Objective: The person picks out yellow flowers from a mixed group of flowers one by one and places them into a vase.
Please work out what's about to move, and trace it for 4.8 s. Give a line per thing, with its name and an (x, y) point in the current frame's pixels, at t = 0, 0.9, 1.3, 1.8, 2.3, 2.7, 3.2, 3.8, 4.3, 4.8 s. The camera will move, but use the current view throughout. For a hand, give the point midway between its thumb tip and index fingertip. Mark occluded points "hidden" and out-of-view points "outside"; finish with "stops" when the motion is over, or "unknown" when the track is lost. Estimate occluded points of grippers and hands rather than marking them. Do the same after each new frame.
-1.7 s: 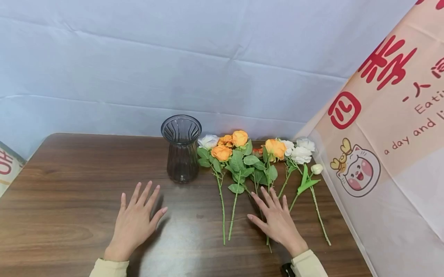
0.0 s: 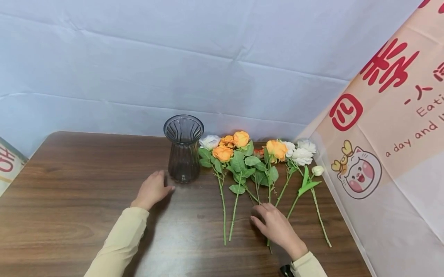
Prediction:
right hand: (257, 214) (252, 214) (231, 197) (212, 177) (205, 171) (206, 172) (206, 179) (215, 178) (244, 180) (252, 187)

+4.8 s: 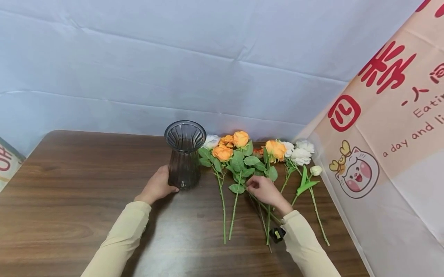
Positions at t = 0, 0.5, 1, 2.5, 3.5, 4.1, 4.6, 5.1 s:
yellow-orange rose with leafy stem: (239, 177) (239, 177) (239, 177) (241, 177) (251, 169) (256, 163) (258, 154) (261, 143)
right hand: (252, 186) (247, 186) (245, 184) (245, 184) (254, 175) (259, 165) (263, 157) (264, 144)

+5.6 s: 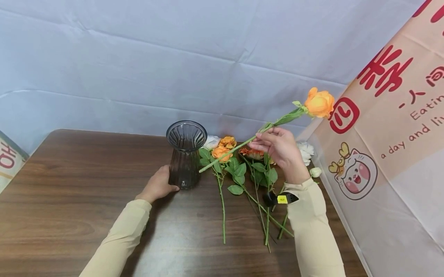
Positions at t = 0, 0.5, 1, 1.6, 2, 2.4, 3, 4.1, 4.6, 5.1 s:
yellow-orange rose with leafy stem: (262, 133) (261, 119) (261, 110) (254, 108) (251, 108) (247, 108) (241, 110) (232, 113) (221, 121) (206, 132)
right hand: (265, 135) (262, 122) (261, 113) (248, 115) (242, 116) (236, 118) (229, 122) (219, 121) (212, 132) (212, 132)

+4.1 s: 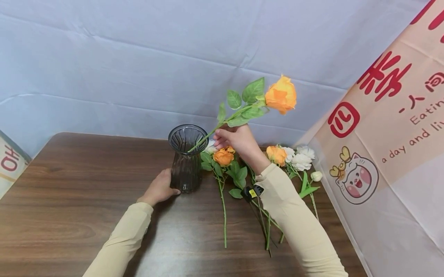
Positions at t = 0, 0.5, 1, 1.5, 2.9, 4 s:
yellow-orange rose with leafy stem: (233, 117) (223, 124) (208, 135) stops
right hand: (221, 124) (214, 135) (214, 136) (217, 141) (252, 163) (271, 179)

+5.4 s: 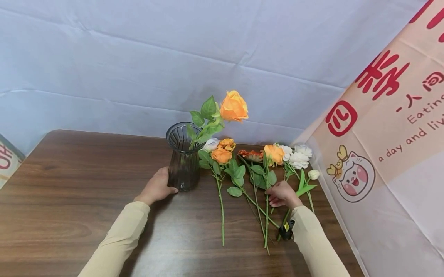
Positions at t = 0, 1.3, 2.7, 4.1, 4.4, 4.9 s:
right hand: (272, 194) (272, 193) (273, 190) (275, 185) (274, 185) (272, 181)

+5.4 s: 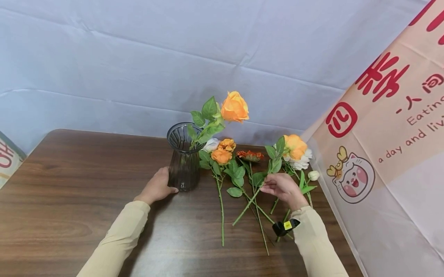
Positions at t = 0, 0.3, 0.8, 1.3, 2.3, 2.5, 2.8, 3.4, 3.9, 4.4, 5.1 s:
yellow-orange rose with leafy stem: (268, 178) (267, 175) (266, 172) (264, 167) (262, 158) (260, 155) (258, 152) (258, 144) (259, 138) stops
right hand: (270, 179) (269, 177) (268, 174) (267, 169) (266, 161) (267, 159) (265, 155) (264, 146) (263, 140) (264, 136) (259, 136)

